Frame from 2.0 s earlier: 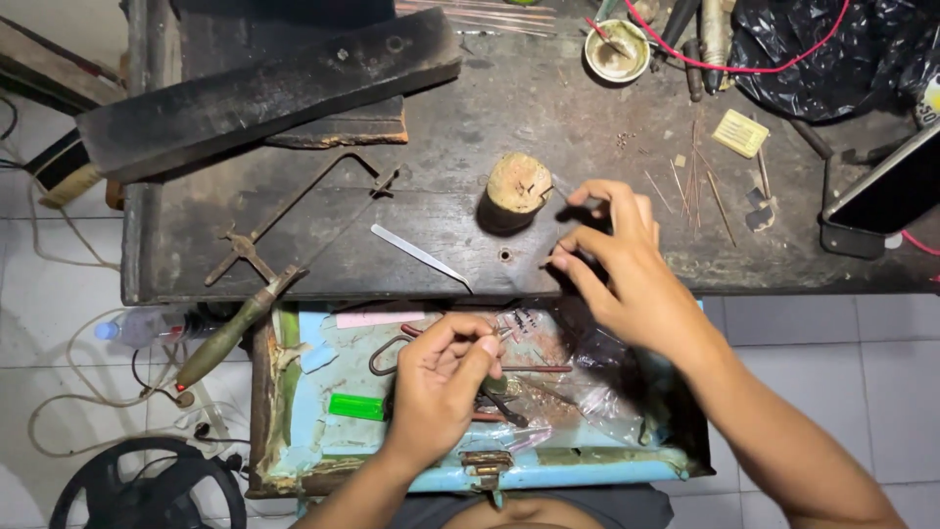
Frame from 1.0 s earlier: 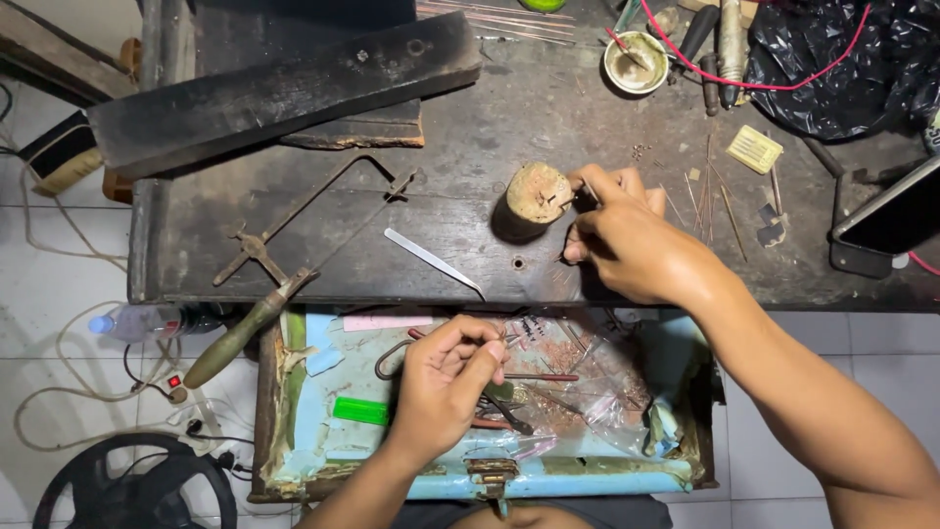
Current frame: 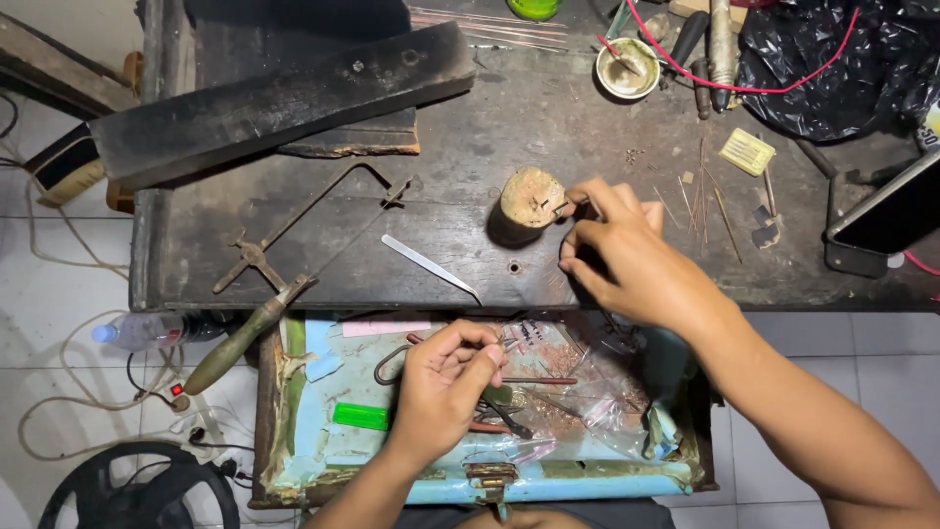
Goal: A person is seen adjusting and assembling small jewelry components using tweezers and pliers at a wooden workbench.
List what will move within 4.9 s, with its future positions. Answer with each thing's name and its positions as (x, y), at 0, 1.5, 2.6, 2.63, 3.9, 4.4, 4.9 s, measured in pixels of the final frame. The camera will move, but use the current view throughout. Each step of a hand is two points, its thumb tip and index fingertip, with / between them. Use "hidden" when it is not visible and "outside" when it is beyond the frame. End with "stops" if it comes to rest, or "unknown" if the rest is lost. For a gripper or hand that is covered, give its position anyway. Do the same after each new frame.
right hand: (565, 262)/(579, 268) (640, 320)/(631, 309) (587, 309)/(577, 303) (588, 308)/(578, 302) (580, 296)/(568, 292) (580, 283)/(570, 275) (579, 281)/(564, 270)

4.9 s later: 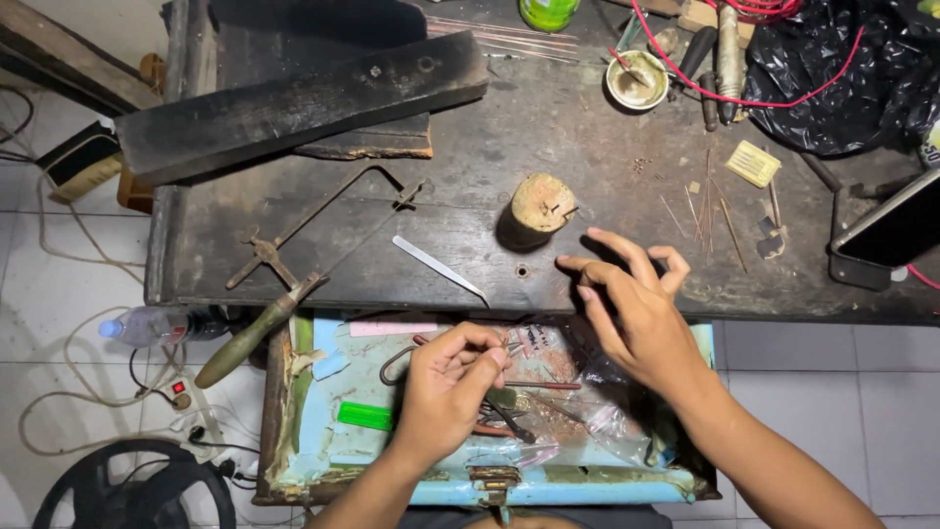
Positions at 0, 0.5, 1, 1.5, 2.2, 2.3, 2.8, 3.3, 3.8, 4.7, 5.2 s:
thin copper wire: (510, 348) (510, 348) (528, 368) (543, 387) (549, 385) (549, 384) (566, 238) (580, 119) (576, 118) stops
tiny copper jewelry component: hidden hidden (531, 367) (557, 366) (560, 364) (563, 362) (608, 353) (643, 356) (610, 362) (540, 374) (544, 379)
left hand: (500, 353)/(504, 357) (505, 353)/(505, 358) (524, 378)/(524, 384) (529, 396)/(543, 391) (545, 393)/(549, 392) (542, 393)/(545, 393) (520, 147)/(514, 170) (572, 110)/(572, 117) (551, 343)/(562, 328) (540, 392)/(542, 390) (535, 393)/(534, 392)
right hand: (587, 285)/(572, 274) (566, 326)/(572, 328) (539, 372)/(536, 365) (568, 365)/(570, 356) (571, 370)/(574, 360) (573, 367)/(576, 357) (611, 365)/(613, 356) (645, 366)/(647, 359) (596, 363)/(596, 355) (552, 382)/(552, 371) (557, 385)/(557, 375)

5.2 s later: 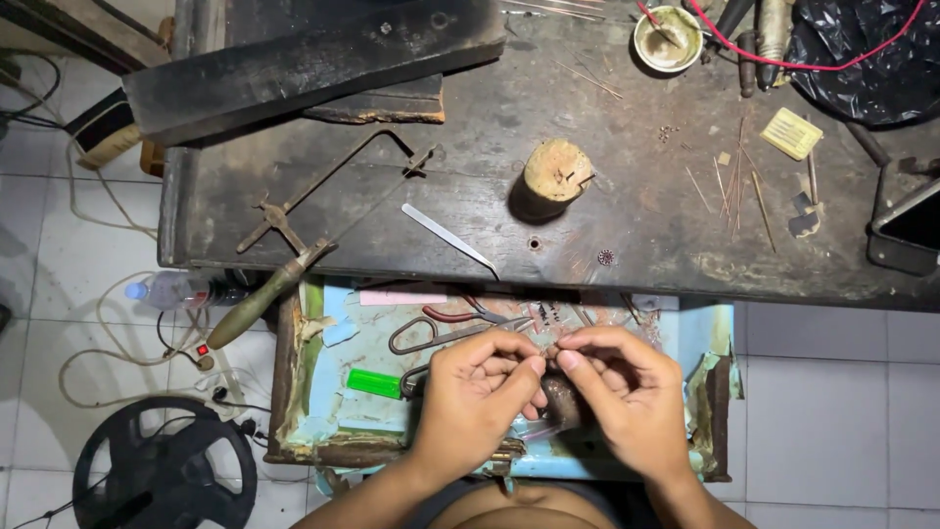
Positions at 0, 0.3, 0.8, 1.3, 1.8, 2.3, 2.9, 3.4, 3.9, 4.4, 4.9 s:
left hand: (542, 365)/(541, 364) (542, 370)/(544, 369) (548, 374)/(548, 371) (552, 373)/(556, 368) (485, 323)/(486, 325) (465, 300)/(469, 299) (477, 324)/(480, 322) (530, 403)/(513, 404) (519, 410)/(510, 408) stops
right hand: (565, 358)/(566, 348) (564, 366)/(568, 344) (558, 366)/(569, 337) (566, 357)/(587, 334) (569, 353)/(570, 331) (564, 355)/(562, 333) (548, 369)/(542, 351) (527, 403)/(530, 406) (528, 395)/(532, 407) (536, 396)/(537, 406) (529, 391)/(532, 401)

